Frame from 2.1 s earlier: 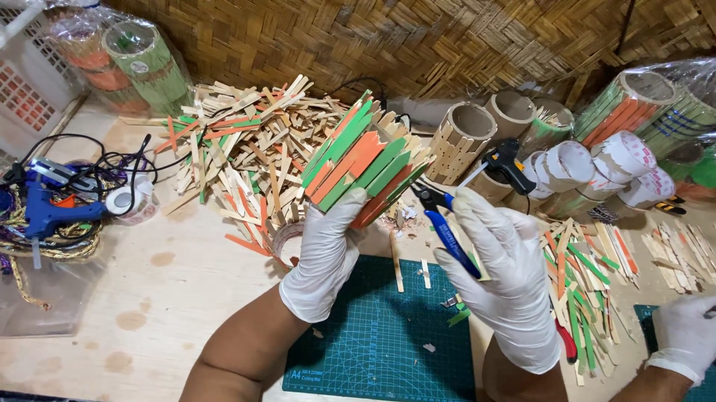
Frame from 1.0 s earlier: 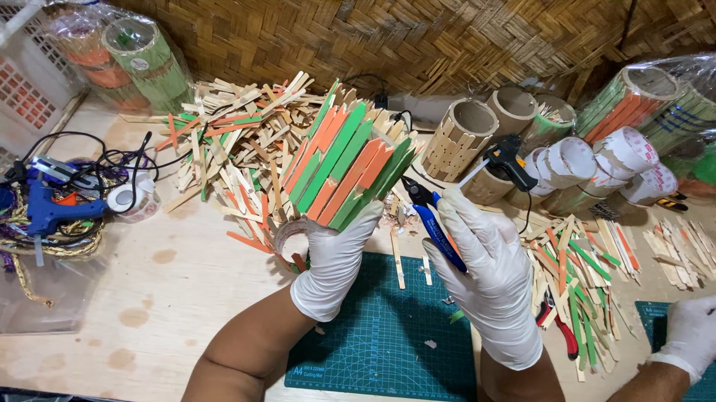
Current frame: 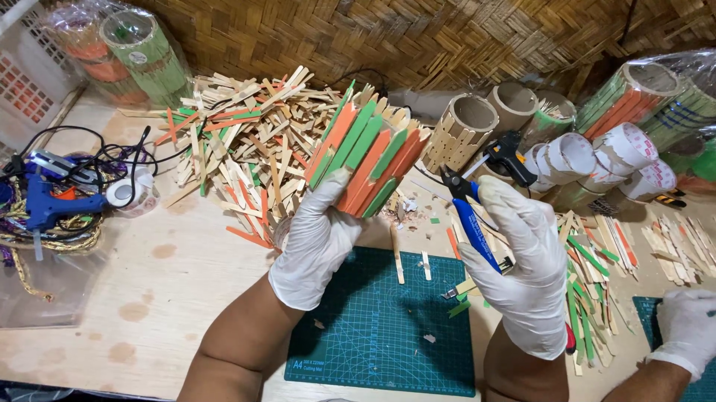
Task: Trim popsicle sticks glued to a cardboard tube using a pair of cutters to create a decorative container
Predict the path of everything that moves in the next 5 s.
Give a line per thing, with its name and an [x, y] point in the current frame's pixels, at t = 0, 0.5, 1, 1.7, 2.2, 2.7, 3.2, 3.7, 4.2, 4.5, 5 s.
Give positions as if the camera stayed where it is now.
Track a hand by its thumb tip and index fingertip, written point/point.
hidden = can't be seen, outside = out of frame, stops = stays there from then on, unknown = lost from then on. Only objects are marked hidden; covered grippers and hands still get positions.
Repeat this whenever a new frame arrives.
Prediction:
cardboard tube covered in orange and green sticks: [366, 153] [364, 150] [356, 145] [351, 141] [350, 146] [352, 146] [348, 144] [336, 142] stops
blue-handled cutters: [467, 209] [491, 208] [481, 241] [425, 231] [416, 239] [416, 239] [409, 232] [402, 240] [402, 234] [401, 235] [397, 244]
left hand: [343, 174]/[349, 153] [341, 174]/[347, 146] [317, 166]/[332, 116] [297, 168]/[335, 121] [287, 169]/[328, 118] [290, 168]/[331, 121] [286, 165]/[323, 125] [272, 167]/[311, 119] [277, 168]/[317, 121] stops
right hand: [462, 232]/[489, 197] [486, 248]/[510, 196] [490, 281]/[492, 217] [431, 258]/[438, 212] [420, 265]/[430, 210] [418, 267]/[430, 215] [412, 247]/[423, 216] [411, 270]/[415, 219] [420, 267]/[418, 215] [423, 270]/[419, 217] [418, 278]/[410, 227]

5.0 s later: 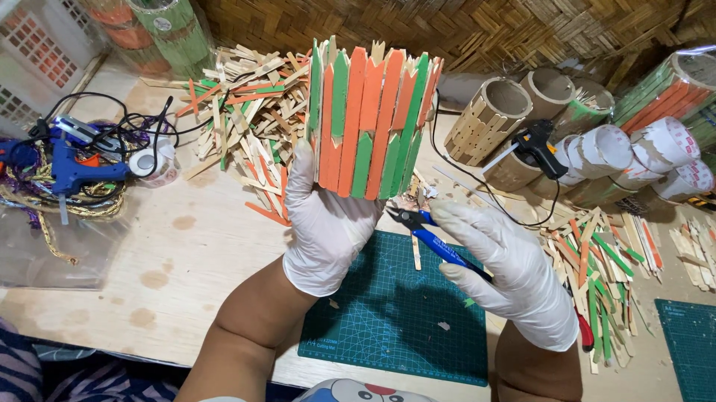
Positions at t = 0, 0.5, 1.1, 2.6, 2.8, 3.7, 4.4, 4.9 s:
cardboard tube covered in orange and green sticks: [370, 122] [373, 123] [370, 121] [375, 123] [379, 124] [368, 258] [377, 270] [377, 270]
blue-handled cutters: [424, 230] [429, 225] [428, 239] [474, 211] [520, 201] [611, 233] [513, 236] [498, 222]
left hand: [309, 146]/[347, 98] [312, 147]/[348, 95] [308, 145]/[345, 93] [312, 147]/[343, 92] [319, 148]/[356, 103] [346, 293]/[347, 292] [452, 214]/[464, 208] [471, 197]/[454, 205]
right hand: [445, 267]/[440, 214] [455, 264]/[447, 212] [449, 274]/[439, 227] [501, 252]/[481, 200] [541, 245]/[528, 187] [632, 288]/[626, 218] [510, 263]/[529, 224] [491, 235]/[505, 207]

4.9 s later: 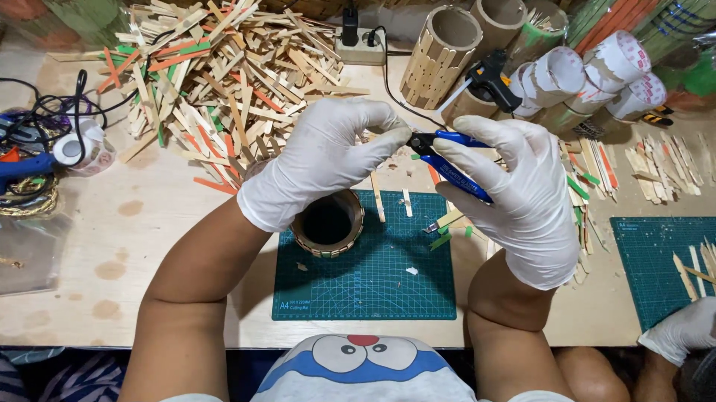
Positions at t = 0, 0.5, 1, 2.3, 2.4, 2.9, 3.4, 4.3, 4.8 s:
blue-handled cutters: [440, 155] [457, 145] [475, 150] [479, 152] [479, 153] [474, 156] [469, 157] [466, 172] [471, 173]
left hand: [409, 132]/[395, 144] [411, 113]/[410, 117] [428, 121]/[435, 118] [410, 119]/[428, 103] [421, 122]/[433, 121] [427, 135]/[437, 125] [425, 137]/[427, 140] [424, 148]/[431, 146] [428, 145]/[431, 140]
right hand: [436, 171]/[442, 137] [452, 168]/[464, 128] [479, 180]/[490, 129] [483, 179]/[489, 129] [481, 179]/[487, 131] [472, 181]/[481, 135] [468, 180]/[478, 136] [467, 198]/[473, 145] [477, 197]/[484, 147]

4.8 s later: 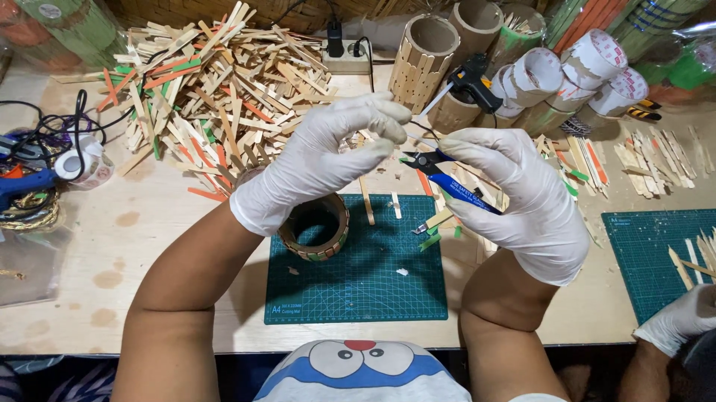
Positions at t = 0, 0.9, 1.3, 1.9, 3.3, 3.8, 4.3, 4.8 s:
blue-handled cutters: [440, 171] [432, 176] [436, 162] [389, 161] [318, 162] [321, 165] [323, 161] [325, 158]
yellowish utility knife: [439, 218] [439, 218] [439, 218] [439, 218] [403, 185] [390, 185] [407, 186] [403, 178]
left hand: [397, 146]/[400, 141] [400, 158]/[399, 153] [384, 146]/[400, 125] [385, 189]/[405, 165] [328, 187]/[330, 133] [334, 186]/[338, 144] [336, 183]/[335, 138] [341, 183]/[340, 141]
right hand: [448, 195]/[450, 146] [442, 195]/[446, 147] [445, 184]/[446, 135] [419, 219]/[424, 149] [412, 202]/[395, 168] [405, 197]/[384, 175] [418, 202]/[391, 171] [417, 189]/[395, 160]

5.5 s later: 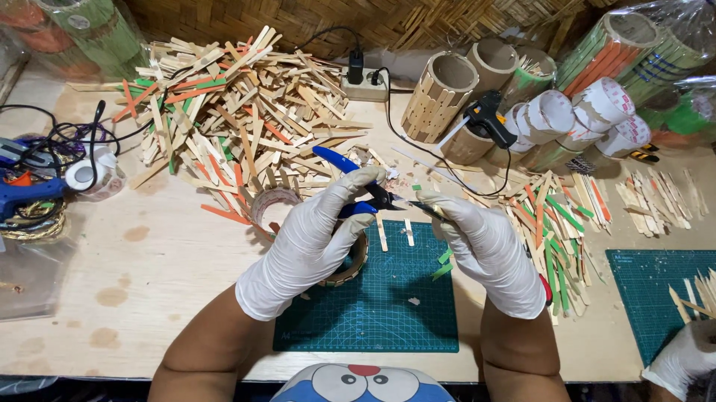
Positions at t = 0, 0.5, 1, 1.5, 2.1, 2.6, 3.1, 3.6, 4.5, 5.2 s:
blue-handled cutters: [362, 190] [373, 201] [368, 193] [365, 192] [365, 193] [362, 192] [362, 191] [367, 199] [371, 202] [373, 204]
yellowish utility knife: [433, 211] [435, 217] [427, 216] [442, 210] [435, 212] [431, 212] [438, 212] [431, 217] [434, 219] [442, 224]
left hand: [374, 208]/[373, 167] [382, 223]/[388, 175] [378, 214]/[380, 172] [379, 214]/[379, 172] [379, 213]/[380, 170] [378, 215]/[377, 170] [376, 213]/[378, 170] [381, 220]/[382, 179] [378, 227]/[387, 184] [374, 232]/[387, 191]
right hand: [450, 219]/[430, 199] [433, 218]/[422, 200] [443, 219]/[420, 200] [454, 219]/[430, 197] [450, 218]/[426, 195] [444, 221]/[425, 197] [449, 218]/[424, 198] [441, 218]/[413, 199] [448, 211]/[425, 199] [455, 231]/[427, 215]

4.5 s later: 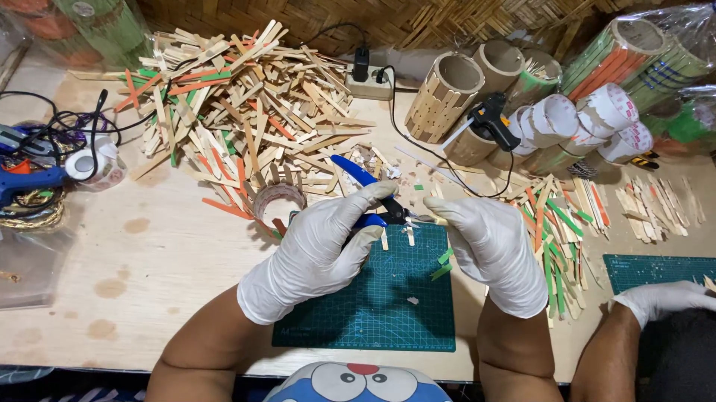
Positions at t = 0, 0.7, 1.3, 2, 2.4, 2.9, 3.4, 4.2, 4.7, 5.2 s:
yellowish utility knife: [439, 220] [446, 225] [439, 226] [437, 219] [434, 219] [441, 215] [449, 204] [444, 216] [445, 219] [441, 222]
right hand: [452, 212]/[430, 200] [458, 233]/[431, 215] [453, 235]/[429, 215] [450, 218]/[429, 201] [449, 223]/[427, 203] [457, 224]/[433, 199] [460, 216]/[436, 191] [443, 215]/[427, 198] [447, 219]/[430, 203] [446, 222]/[424, 199]

